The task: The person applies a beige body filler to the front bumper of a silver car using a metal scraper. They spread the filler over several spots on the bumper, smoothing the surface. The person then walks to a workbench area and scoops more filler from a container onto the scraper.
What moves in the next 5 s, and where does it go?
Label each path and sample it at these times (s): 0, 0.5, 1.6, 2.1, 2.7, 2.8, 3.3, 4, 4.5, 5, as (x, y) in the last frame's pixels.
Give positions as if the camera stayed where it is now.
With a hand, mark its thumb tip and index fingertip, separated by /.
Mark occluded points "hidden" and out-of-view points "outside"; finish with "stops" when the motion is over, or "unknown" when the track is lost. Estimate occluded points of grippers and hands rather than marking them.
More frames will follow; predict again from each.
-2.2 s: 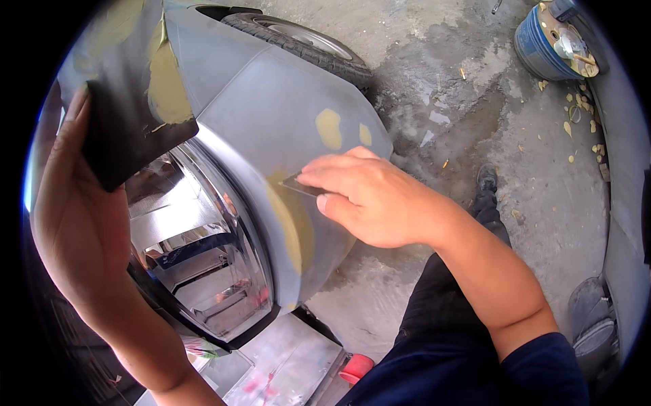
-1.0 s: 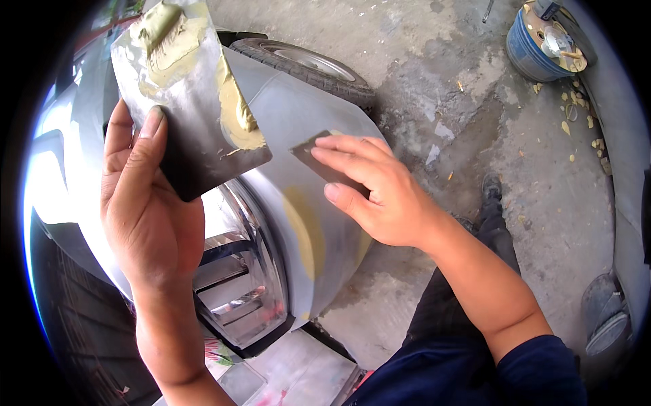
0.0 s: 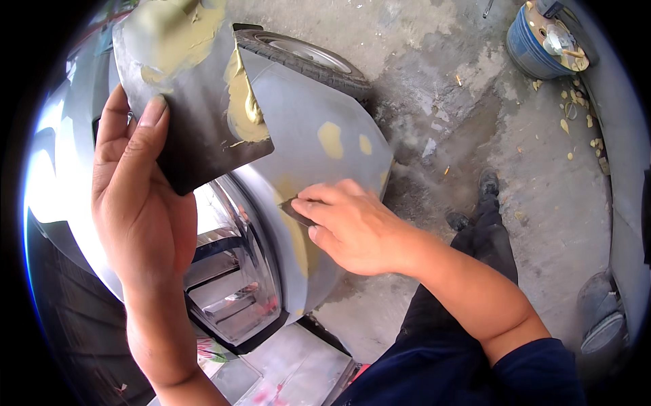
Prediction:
large metal plate with beige filler: (193, 93) (201, 93) (173, 108) (171, 110) (172, 113) (167, 114) (166, 114) (171, 116) stops
small metal scraper: (301, 210) (321, 115) (323, 123) (319, 123) (318, 141) (320, 153) (343, 132) (331, 126) (352, 160) (341, 144)
left hand: (146, 115)/(154, 77) (175, 126)/(168, 85) (133, 149)/(130, 109) (133, 150)/(125, 118) (129, 157)/(124, 124) (126, 160)/(122, 127) (127, 157)/(126, 120) (130, 157)/(125, 122) (134, 156)/(130, 121) (121, 164)/(120, 132)
right hand: (320, 228)/(305, 206) (337, 167)/(316, 116) (332, 133)/(326, 126) (330, 134)/(325, 127) (333, 150)/(323, 141) (336, 163)/(325, 152) (355, 140)/(346, 131) (341, 135)/(335, 130) (362, 168)/(351, 159) (350, 151)/(344, 149)

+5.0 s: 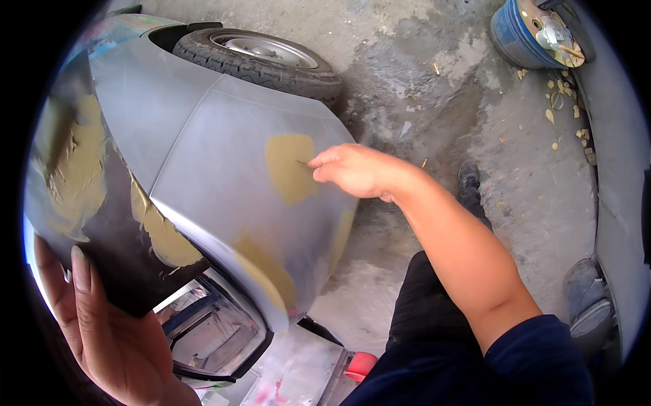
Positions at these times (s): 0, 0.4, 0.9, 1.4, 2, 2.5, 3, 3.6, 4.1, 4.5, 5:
large metal plate with beige filler: (102, 193) (104, 190) (101, 185) (107, 201) (102, 201) (101, 204) (94, 198) (90, 211) (89, 218) (90, 237) (94, 243)
small metal scraper: (308, 164) (330, 186) (310, 215) (227, 238) (294, 146) (320, 172) (289, 202) (298, 163) (316, 131) (313, 199) (302, 147)
left hand: (70, 274)/(60, 223) (77, 266)/(66, 213) (72, 268)/(66, 212) (83, 252)/(77, 196) (80, 262)/(69, 203) (80, 263)/(69, 209) (74, 259)/(65, 198) (73, 272)/(62, 205) (74, 271)/(66, 212) (62, 278)/(55, 232) (67, 283)/(61, 237)
right hand: (318, 176)/(312, 168) (330, 196)/(322, 190) (320, 223)/(312, 209) (251, 295)/(217, 239) (302, 156)/(298, 145) (325, 188)/(316, 170) (300, 216)/(290, 194) (304, 175)/(299, 159) (323, 143)/(319, 133) (321, 211)/(316, 193) (310, 160)/(308, 151)

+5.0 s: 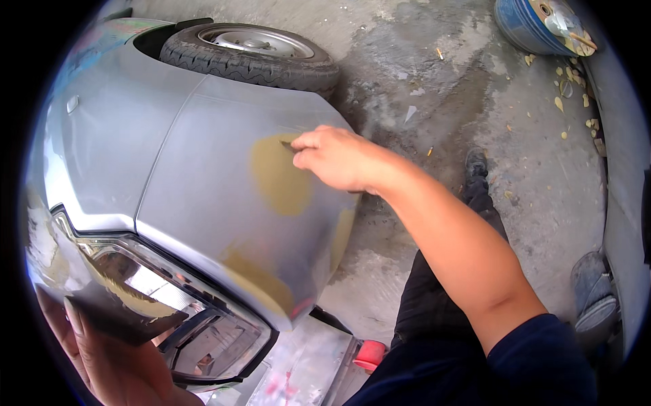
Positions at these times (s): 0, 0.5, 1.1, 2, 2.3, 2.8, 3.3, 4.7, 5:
large metal plate with beige filler: (90, 272) (84, 265) (85, 263) (93, 236) (122, 236) (116, 239) (109, 247) (94, 285) (91, 273)
small metal scraper: (293, 147) (312, 147) (294, 228) (350, 183) (304, 186) (305, 201) (340, 148) (318, 169) (335, 186)
left hand: (71, 316)/(60, 270) (75, 315)/(60, 263) (68, 311)/(58, 266) (80, 298)/(65, 243) (114, 290)/(88, 219) (117, 295)/(86, 229) (94, 304)/(71, 247) (77, 316)/(71, 279) (77, 304)/(63, 268)
right hand: (301, 162)/(300, 151) (318, 164)/(313, 151) (302, 241)/(294, 216) (354, 204)/(344, 179) (317, 235)/(296, 178) (333, 244)/(310, 207) (351, 157)/(336, 145) (336, 183)/(319, 167) (354, 201)/(336, 184)

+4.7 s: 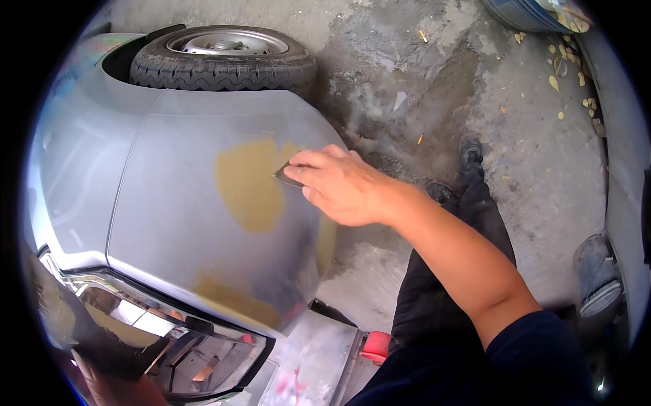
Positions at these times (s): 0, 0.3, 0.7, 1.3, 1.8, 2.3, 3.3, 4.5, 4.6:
large metal plate with beige filler: (86, 320) (81, 310) (84, 330) (87, 323) (84, 321) (82, 318) (79, 330) (110, 285) (113, 298)
small metal scraper: (291, 176) (311, 192) (287, 185) (272, 163) (279, 142) (302, 213) (303, 140) (295, 135) (332, 141)
left hand: (76, 352)/(66, 316) (73, 343)/(58, 307) (73, 352)/(65, 322) (73, 349)/(56, 317) (71, 352)/(54, 319) (71, 351)/(56, 318) (73, 348)/(59, 316) (122, 340)/(81, 284) (111, 342)/(76, 288)
right hand: (311, 189)/(292, 173) (332, 207)/(312, 189) (308, 205)/(288, 187) (297, 175)/(279, 158) (299, 154)/(286, 140) (315, 238)/(297, 216) (323, 156)/(306, 140) (320, 179)/(294, 154) (348, 160)/(329, 141)

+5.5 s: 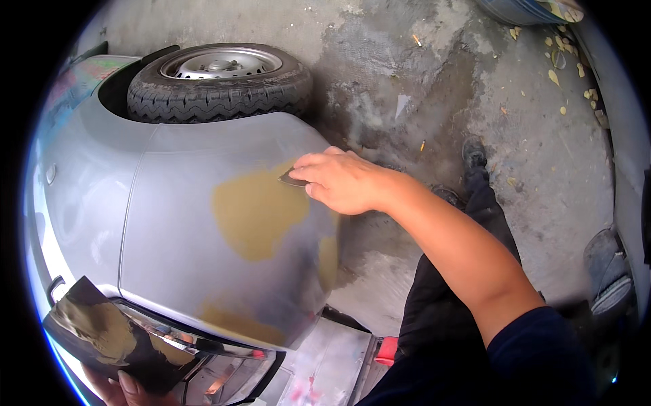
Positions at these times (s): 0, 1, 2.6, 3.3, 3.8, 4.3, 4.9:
small metal scraper: (295, 177) (302, 161) (301, 194) (289, 193) (259, 268) (268, 252) (328, 203)
right hand: (315, 188)/(300, 176) (320, 172)/(305, 160) (318, 204)/(303, 191) (307, 202)/(293, 190) (289, 315)/(254, 275) (288, 290)/(262, 269) (347, 220)/(321, 217)

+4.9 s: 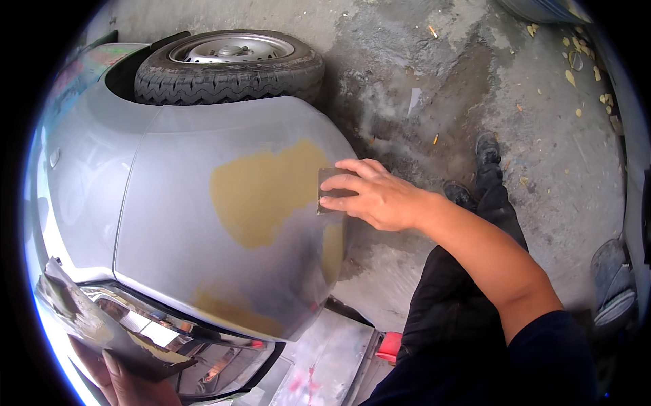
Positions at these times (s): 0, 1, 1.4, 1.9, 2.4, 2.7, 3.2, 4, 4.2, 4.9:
large metal plate with beige filler: (107, 330) (111, 334) (107, 330) (108, 337) hidden hidden hidden (96, 328) (88, 288) outside
small metal scraper: (336, 191) (333, 191) (289, 149) (327, 207) (315, 174) (333, 181) (335, 195) (350, 222) (443, 201) (504, 395)
right hand: (355, 210)/(328, 205) (353, 209)/(326, 204) (306, 162)/(288, 143) (342, 231)/(321, 210) (331, 194)/(313, 176) (352, 198)/(333, 177) (348, 209)/(334, 192) (366, 243)/(352, 222) (452, 223)/(442, 198) (492, 403)/(495, 386)

